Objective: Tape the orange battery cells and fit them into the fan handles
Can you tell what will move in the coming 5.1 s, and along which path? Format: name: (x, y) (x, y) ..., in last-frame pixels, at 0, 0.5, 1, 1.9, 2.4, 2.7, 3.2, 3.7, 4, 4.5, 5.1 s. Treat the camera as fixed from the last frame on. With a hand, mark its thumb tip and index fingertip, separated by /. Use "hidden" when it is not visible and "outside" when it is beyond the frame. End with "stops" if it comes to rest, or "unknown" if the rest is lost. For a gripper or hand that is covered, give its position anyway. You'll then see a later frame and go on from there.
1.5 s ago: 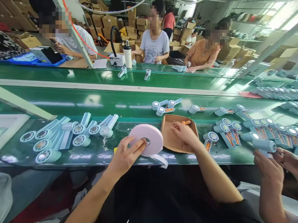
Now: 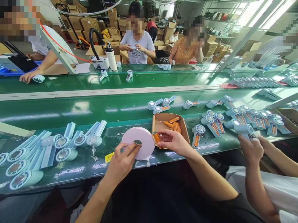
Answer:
white foam tape roll: (138, 143) (136, 141) (138, 141) (121, 139) stops
orange battery cell: (157, 139) (156, 142) (162, 135) (196, 126) (185, 126) (185, 127) (184, 127) (184, 126) (181, 125) (179, 128) (157, 108)
light blue fan housing: (155, 104) (155, 104) (155, 104) (155, 104) (166, 95) (179, 87) (179, 89) (154, 102) (158, 98) (156, 100) (134, 113)
light blue fan housing: (168, 101) (168, 101) (168, 101) (168, 101) (168, 101) (168, 101) (168, 101) (168, 101) (168, 101) (196, 91) (153, 103)
left hand: (131, 153)/(140, 146) (135, 151)/(139, 143) (148, 149)/(142, 141) (140, 123)/(140, 118) (161, 106)/(162, 100) (159, 104)/(162, 98) (161, 113)/(167, 105) (147, 111)/(150, 109) (155, 102)/(155, 100) (190, 102)/(188, 99) (132, 118)/(132, 119)
right hand: (157, 146)/(154, 134) (153, 148)/(152, 136) (158, 137)/(162, 132) (194, 126)/(200, 124) (181, 131)/(185, 127) (180, 131)/(186, 126) (180, 130)/(186, 126) (179, 129)/(184, 125) (176, 130)/(179, 125) (174, 132)/(177, 127) (157, 108)/(157, 103)

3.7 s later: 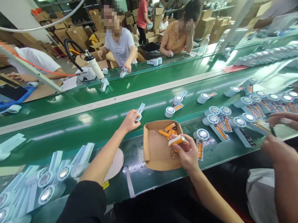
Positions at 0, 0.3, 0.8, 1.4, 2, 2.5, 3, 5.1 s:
white foam tape roll: (114, 162) (114, 162) (114, 162) (114, 162) (114, 162) (114, 162) (114, 162) (73, 159)
orange battery cell: (177, 141) (176, 139) (172, 142) (142, 122) (131, 125) (132, 123) hidden (158, 118)
light blue fan housing: (139, 114) (143, 108) (142, 111) (122, 129) (126, 127) (130, 126) (130, 124) (152, 117)
light blue fan housing: (179, 99) (179, 99) (188, 93) (138, 117) stops
left hand: (137, 122)/(139, 120) (144, 111)/(144, 108) (186, 101)/(184, 98) (123, 132)/(123, 133) (128, 122)/(129, 123) (133, 121)/(132, 120) (136, 120)/(135, 119) (95, 171)/(78, 163)
right hand: (173, 145)/(179, 137) (170, 147)/(173, 138) (168, 148)/(171, 140) (142, 123)/(142, 115) (131, 126)/(128, 122) (134, 126)/(133, 124) (132, 131)/(134, 128) (147, 180)/(145, 167)

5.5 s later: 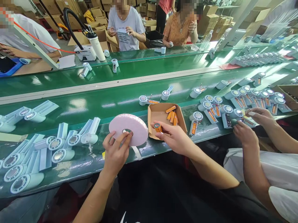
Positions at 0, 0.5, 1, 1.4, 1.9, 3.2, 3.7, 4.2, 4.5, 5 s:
white foam tape roll: (129, 129) (127, 127) (130, 125) (118, 131) (118, 131) (118, 131) (118, 131) (116, 131) (129, 121) (131, 119)
orange battery cell: (158, 128) (150, 131) (181, 101) (209, 114) (218, 112) (133, 107) (134, 106) (157, 95) stops
light blue fan housing: (167, 94) (167, 94) (167, 94) (167, 94) (182, 79) (127, 110) (127, 107) (153, 98) stops
left hand: (124, 141)/(132, 133) (126, 139)/(133, 130) (139, 135)/(131, 128) (156, 110)/(154, 104) (164, 94)/(162, 92) (136, 105)/(134, 105) (137, 103)/(135, 101) (118, 143)/(118, 134) (127, 134)/(129, 124) (133, 134)/(131, 123)
right hand: (155, 135)/(150, 125) (146, 134)/(143, 130) (181, 102)/(180, 101) (205, 120)/(209, 116) (212, 118)/(215, 116) (136, 111)/(135, 106) (139, 107)/(137, 105) (172, 136)/(169, 137) (144, 156)/(142, 150) (176, 109)/(172, 107)

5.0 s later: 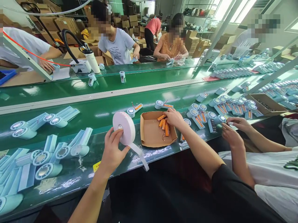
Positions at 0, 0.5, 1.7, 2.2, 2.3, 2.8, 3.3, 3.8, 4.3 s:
white foam tape roll: (124, 128) (120, 135) (129, 137) (130, 133) (128, 130) (116, 141) (112, 142) stops
orange battery cell: (162, 117) (164, 115) (150, 132) (149, 133) (150, 127) (186, 113) (180, 128) (127, 110) (122, 114)
light blue fan housing: (63, 119) (63, 119) (63, 119) (63, 119) (63, 119) (63, 119) (90, 115) (123, 114) (124, 114)
left hand: (126, 143)/(124, 131) (122, 149)/(121, 137) (126, 149)/(131, 140) (128, 145)/(132, 136) (131, 143)/(132, 133) (122, 148)/(117, 139) (99, 118)/(96, 114) (124, 116)/(123, 114) (128, 113)/(126, 110)
right hand: (167, 117)/(163, 115) (165, 112)/(161, 113) (146, 143)/(146, 130) (145, 139)/(145, 132) (146, 134)/(148, 128) (182, 114)/(186, 113) (180, 127)/(187, 122) (130, 113)/(128, 109) (130, 117)/(128, 114)

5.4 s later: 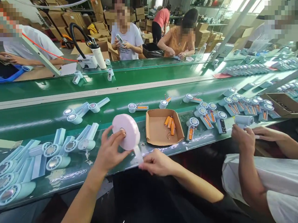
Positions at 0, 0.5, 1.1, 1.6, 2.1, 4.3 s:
white foam tape roll: (126, 132) (122, 135) (135, 140) (131, 136) (134, 140) (123, 140)
orange battery cell: hidden hidden (156, 129) (156, 131) (159, 129) (218, 122)
left hand: (126, 145)/(125, 135) (125, 146)/(122, 137) (134, 151)/(139, 142) (139, 146)/(137, 136) (147, 147)/(140, 140) (167, 145)/(177, 135)
right hand: (137, 171)/(142, 174) (171, 129)/(173, 124) (155, 135)/(156, 130) (153, 133)/(155, 127) (150, 130)/(156, 127) (195, 128)/(185, 120)

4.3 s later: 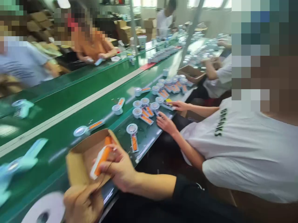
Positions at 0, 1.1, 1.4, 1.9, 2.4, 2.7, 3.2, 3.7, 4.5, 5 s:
white foam tape roll: (44, 212) (44, 212) (44, 212) (44, 212) (44, 212) (44, 212) (53, 220) outside (51, 207) (48, 218)
orange battery cell: (101, 162) outside outside (12, 173) (32, 166) (20, 169) stops
orange battery cell: hidden hidden hidden hidden hidden hidden (93, 157) (93, 157) (100, 155) outside
light blue fan housing: (21, 162) (75, 149) (72, 149) (61, 152) (48, 157) (31, 166) outside stops
left hand: (105, 190)/(100, 178) (59, 167)/(71, 154) (70, 156)/(76, 150) (75, 144)/(75, 143) (79, 141)/(77, 138) (72, 140)/(74, 137) outside/(60, 222) outside (64, 222)/(55, 207) outside/(58, 216)
right hand: (99, 170)/(106, 149) (51, 154)/(47, 146) (71, 147)/(61, 146) (81, 143)/(72, 143) (84, 147)/(82, 146) (75, 136)/(74, 137) (100, 183)/(113, 186) outside (110, 152)/(112, 151) (62, 220)/(71, 199)

